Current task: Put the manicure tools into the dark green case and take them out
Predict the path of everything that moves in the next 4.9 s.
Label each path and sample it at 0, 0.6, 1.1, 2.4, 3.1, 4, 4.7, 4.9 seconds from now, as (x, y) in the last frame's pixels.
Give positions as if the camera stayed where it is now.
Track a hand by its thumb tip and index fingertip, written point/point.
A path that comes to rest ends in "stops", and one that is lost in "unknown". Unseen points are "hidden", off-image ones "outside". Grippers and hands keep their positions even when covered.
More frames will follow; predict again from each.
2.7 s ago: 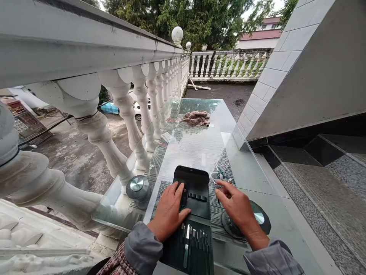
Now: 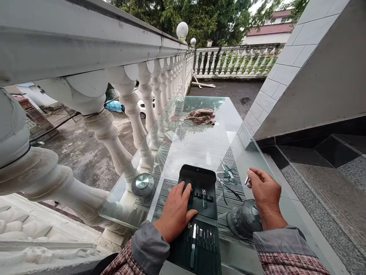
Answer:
green and silver nail clipper: (248, 180) (222, 182) (203, 188) (201, 198) stops
dark-handled cuticle nippers: (228, 191) (228, 191) (228, 191) (228, 191) (225, 207) (212, 204) stops
right hand: (248, 171)/(248, 169) (226, 174)/(227, 171) (203, 179)/(204, 177) unknown

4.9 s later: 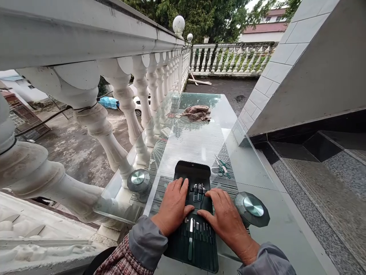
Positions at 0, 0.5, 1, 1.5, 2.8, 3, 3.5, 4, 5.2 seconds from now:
small green scissors: (223, 171) (223, 171) (223, 171) hidden (227, 178) (215, 188) (198, 201) (195, 199) (195, 195)
right hand: (201, 208)/(205, 197) (219, 211)/(219, 207) (203, 195)/(197, 183) (218, 181)/(213, 173) (228, 184)/(228, 189) (218, 195)/(217, 200) (200, 215)/(200, 220) (195, 209)/(194, 216) (199, 193)/(193, 184)

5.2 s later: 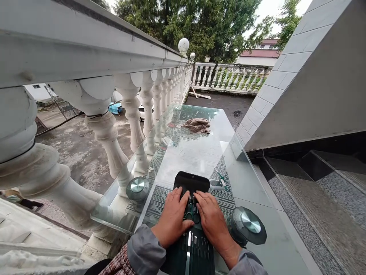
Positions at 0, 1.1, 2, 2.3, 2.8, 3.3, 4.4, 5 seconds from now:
small green scissors: (221, 177) (222, 179) (226, 188) (229, 187) (227, 185) (185, 203) (179, 213) (179, 208)
left hand: (189, 225)/(189, 193) (185, 217)/(187, 189) (184, 213)/(187, 188) (184, 213)/(187, 189) (185, 213)/(186, 190) (185, 197)/(184, 203) (174, 208)/(174, 211) (173, 213)/(176, 205)
right hand: (199, 204)/(193, 195) (223, 185)/(222, 182) (230, 192)/(229, 192) (234, 188)/(230, 187) (232, 189)/(233, 190) (194, 217)/(192, 220) (183, 224)/(182, 230) (181, 218)/(182, 223)

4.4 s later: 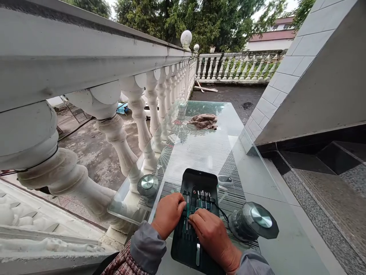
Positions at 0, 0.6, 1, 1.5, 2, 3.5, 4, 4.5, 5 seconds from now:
small green scissors: (188, 208) (188, 203) (187, 203) (190, 202) (190, 202) (190, 197) (190, 200) stops
left hand: (183, 203)/(184, 206) (183, 208)/(185, 200) (184, 213)/(185, 201) (185, 211)/(186, 201) (183, 211)/(186, 201) (208, 227)/(204, 215) (193, 210)/(193, 211) (187, 209)/(185, 213) (187, 209)/(185, 213)
right hand: (192, 218)/(191, 223) (190, 212)/(191, 217) (203, 203)/(200, 202) (229, 193)/(223, 187) (235, 206)/(234, 204) (225, 231)/(216, 223) (214, 215)/(205, 207) (215, 216)/(205, 210) (213, 218)/(204, 212)

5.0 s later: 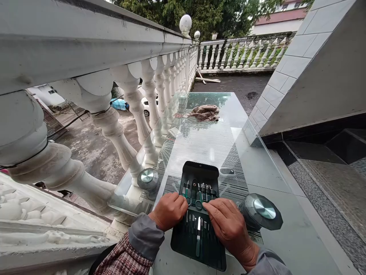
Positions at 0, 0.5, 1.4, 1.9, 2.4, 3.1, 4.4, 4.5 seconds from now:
left hand: (186, 202)/(184, 206) (181, 198)/(181, 201) (181, 196)/(181, 191) (179, 194)/(181, 192) (179, 190)/(182, 192) (182, 194)/(185, 192) (179, 196)/(182, 184) (180, 196)/(184, 184)
right hand: (213, 210)/(203, 205) (209, 212)/(200, 207) (206, 213)/(198, 211) (205, 213)/(198, 211) (205, 213)/(198, 211) (205, 213)/(198, 210) (217, 212)/(216, 199) (217, 211)/(215, 198)

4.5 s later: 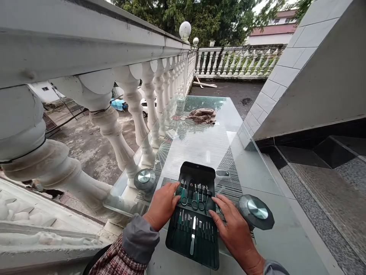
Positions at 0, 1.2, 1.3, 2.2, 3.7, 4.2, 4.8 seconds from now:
dark green manicure case: (194, 212) (199, 200) stops
left hand: (177, 197)/(181, 184) (188, 206)/(191, 186) (188, 206)/(191, 186) (189, 207)/(191, 186) (190, 208)/(192, 187) (200, 256)/(204, 203) (209, 246)/(209, 197)
right hand: (213, 211)/(211, 198) (224, 199)/(221, 193) (224, 197)/(220, 191) (214, 198)/(215, 192) (212, 195)/(210, 186) (232, 202)/(229, 189) (224, 216)/(222, 201)

